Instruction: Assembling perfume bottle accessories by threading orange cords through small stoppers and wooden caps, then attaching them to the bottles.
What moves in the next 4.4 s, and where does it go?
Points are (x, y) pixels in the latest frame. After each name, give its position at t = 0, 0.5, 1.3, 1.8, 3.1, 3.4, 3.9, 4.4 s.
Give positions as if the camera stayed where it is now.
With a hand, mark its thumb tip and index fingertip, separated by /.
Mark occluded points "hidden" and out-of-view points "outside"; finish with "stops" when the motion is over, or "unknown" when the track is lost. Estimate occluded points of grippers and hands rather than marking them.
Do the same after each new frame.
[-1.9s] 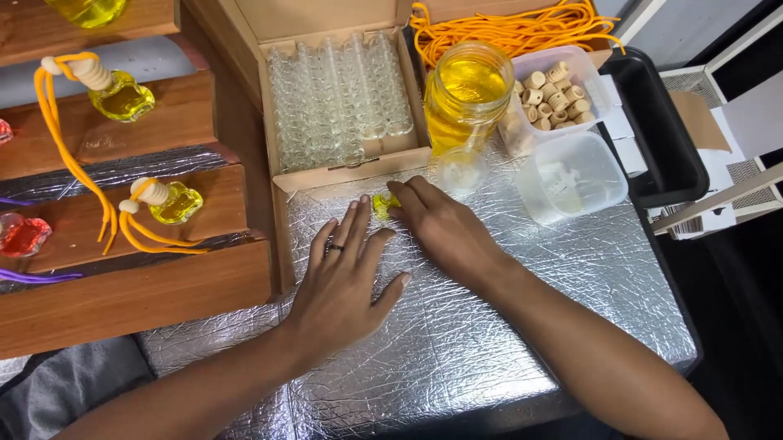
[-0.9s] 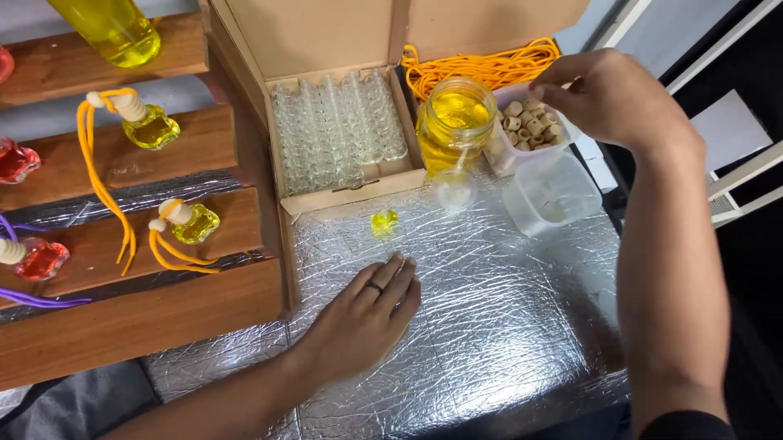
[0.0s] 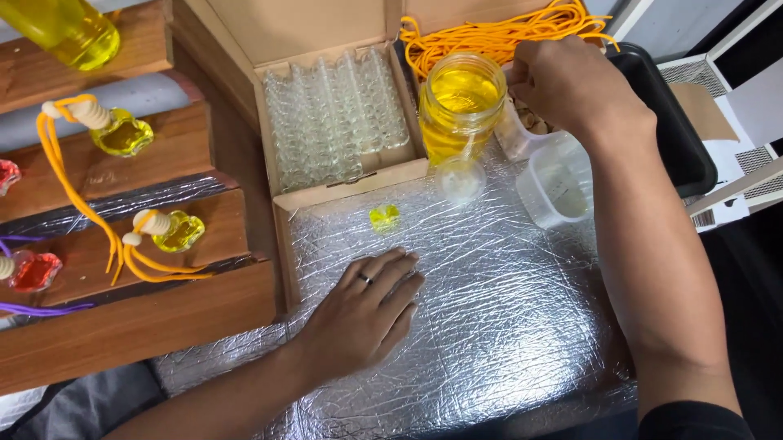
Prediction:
ribbed wooden cap: hidden hidden (413, 255) (404, 276) (401, 272) (399, 279) (399, 274) (393, 275)
left hand: (414, 309)/(425, 281) (413, 314)/(422, 282) (380, 278)/(381, 256) (392, 286)/(394, 256) (388, 277)/(379, 245) (397, 288)/(386, 252) (391, 279)/(387, 249) (391, 281)/(390, 268)
right hand: (521, 85)/(524, 81) (527, 81)/(532, 67) (423, 280)/(407, 267) (414, 284)/(393, 267) (409, 279)/(399, 266) (407, 283)/(394, 274) (402, 286)/(394, 271) (594, 1)/(603, 18)

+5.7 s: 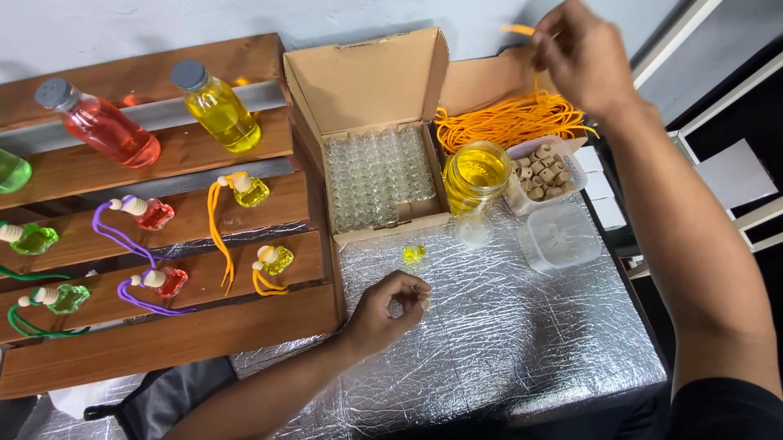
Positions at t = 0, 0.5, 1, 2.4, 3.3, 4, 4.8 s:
ribbed wooden cap: (425, 301) (424, 302) (424, 297) (415, 282) (415, 285) stops
single orange cord: (536, 79) (591, 106) (705, 161) (473, 348) (467, 352) (453, 350) (449, 349)
left hand: (426, 307)/(426, 293) (422, 302)/(423, 292) (421, 296)/(425, 288) (409, 285)/(417, 279) (410, 290)/(416, 280) (422, 301)/(413, 283) (416, 295)/(410, 283)

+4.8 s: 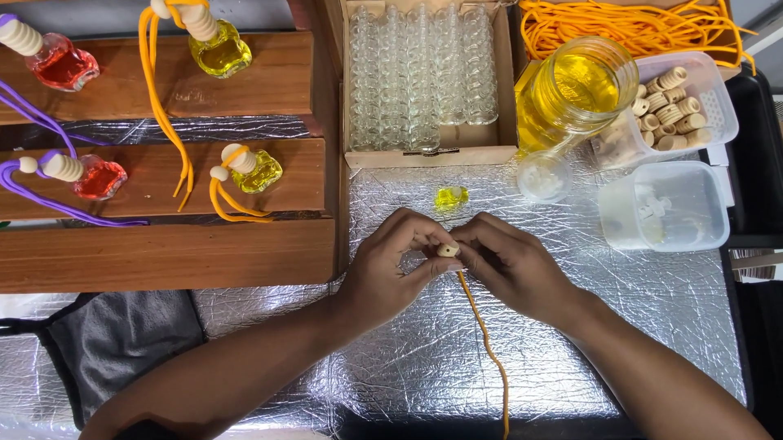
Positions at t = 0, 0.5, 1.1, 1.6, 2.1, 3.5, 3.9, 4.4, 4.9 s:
single orange cord: (486, 341) (476, 335) (475, 330) (474, 332) (481, 331) (487, 334) (488, 336) (485, 336) (485, 319)
left hand: (451, 259)/(447, 241) (447, 252)/(444, 233) (437, 236)/(432, 231) (434, 233)/(435, 231) (436, 243)/(435, 240) (441, 244)/(444, 241) (436, 244)/(438, 230) (430, 251)/(436, 238) (423, 249)/(435, 238)
right hand: (453, 250)/(444, 245) (462, 240)/(449, 233) (467, 239)/(457, 236) (466, 239)/(454, 233) (456, 257)/(445, 227) (452, 259)/(447, 239) (448, 259)/(443, 238) (446, 263)/(438, 244) (450, 260)/(444, 238)

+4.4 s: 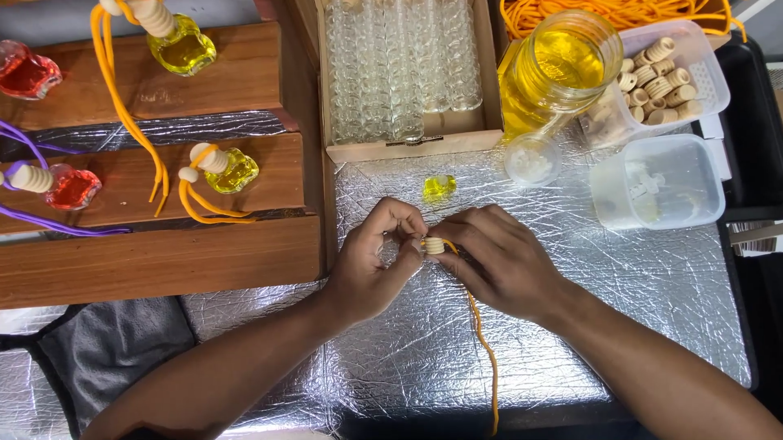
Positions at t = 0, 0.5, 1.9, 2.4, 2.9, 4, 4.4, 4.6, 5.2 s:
ribbed wooden cap: (434, 246) (441, 241) (462, 217) (455, 226) (456, 226) (453, 228) (455, 227) (457, 224) (461, 222)
single orange cord: (477, 325) (476, 308) (491, 282) (494, 294) (489, 289) (495, 294) (492, 291) (491, 289) (486, 282)
left hand: (417, 241)/(422, 228) (410, 240)/(422, 228) (416, 263)/(449, 214) (433, 237)/(446, 227) (436, 242)/(447, 225) (435, 242)/(442, 232) (427, 254)/(439, 228) (420, 262)/(441, 227) (423, 256)/(446, 222)
right hand: (434, 253)/(425, 234) (438, 250)/(430, 228) (462, 224)/(456, 203) (453, 234)/(446, 212) (454, 235)/(447, 214) (453, 236)/(446, 214) (454, 235)/(448, 214) (455, 231)/(448, 212) (458, 230)/(454, 208)

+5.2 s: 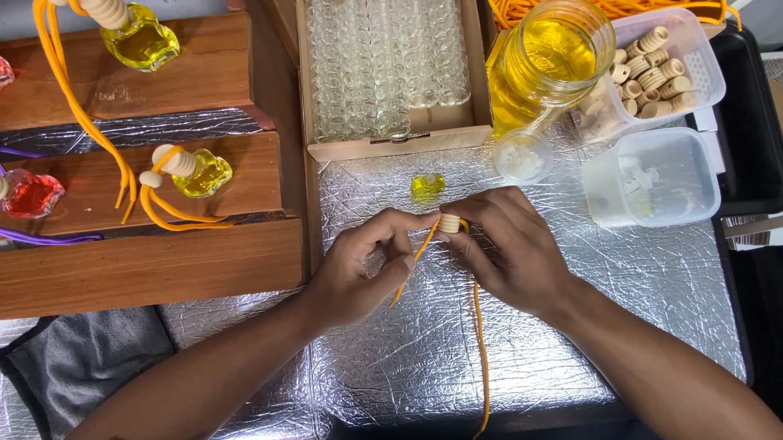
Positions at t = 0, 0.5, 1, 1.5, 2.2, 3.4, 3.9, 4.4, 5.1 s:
ribbed wooden cap: (449, 224) (440, 232) (436, 238) (439, 235) (447, 225) (444, 228) (450, 222) (452, 222) (447, 227)
single orange cord: (476, 286) (474, 294) (471, 296) (472, 293) (468, 275) (468, 276) (467, 224) (468, 225) (460, 227)
left hand: (410, 260)/(434, 224) (415, 246)/(428, 230) (405, 274)/(423, 234) (418, 242)/(428, 235) (404, 271)/(432, 229) (422, 251)/(429, 232) (415, 269)/(434, 226) (416, 261)/(437, 224) (415, 261)/(431, 230)
right hand: (446, 232)/(441, 209) (439, 241)/(432, 218) (435, 246)/(428, 225) (438, 243)/(431, 221) (444, 236)/(437, 212) (442, 237)/(434, 216) (446, 229)/(441, 207) (448, 230)/(443, 207) (444, 235)/(438, 214)

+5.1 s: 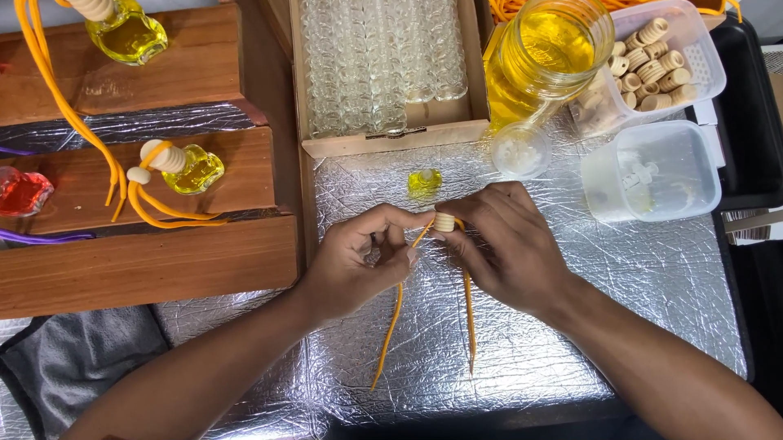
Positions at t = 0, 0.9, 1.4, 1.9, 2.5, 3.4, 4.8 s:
ribbed wooden cap: (444, 222) (433, 238) (423, 260) (428, 259) (442, 221) (490, 181) (418, 233)
single orange cord: (458, 222) (448, 239) (405, 273) (398, 278) (431, 243) (471, 233) (403, 236)
left hand: (412, 258)/(428, 226) (409, 236)/(421, 223) (423, 250)/(410, 236) (432, 260)/(418, 232) (433, 261)/(425, 260) (442, 339)/(438, 323) (424, 254)/(421, 224)
right hand: (441, 231)/(435, 210) (430, 246)/(425, 224) (421, 266)/(415, 243) (423, 274)/(412, 251) (439, 234)/(431, 211) (495, 177)/(493, 160) (431, 238)/(424, 218)

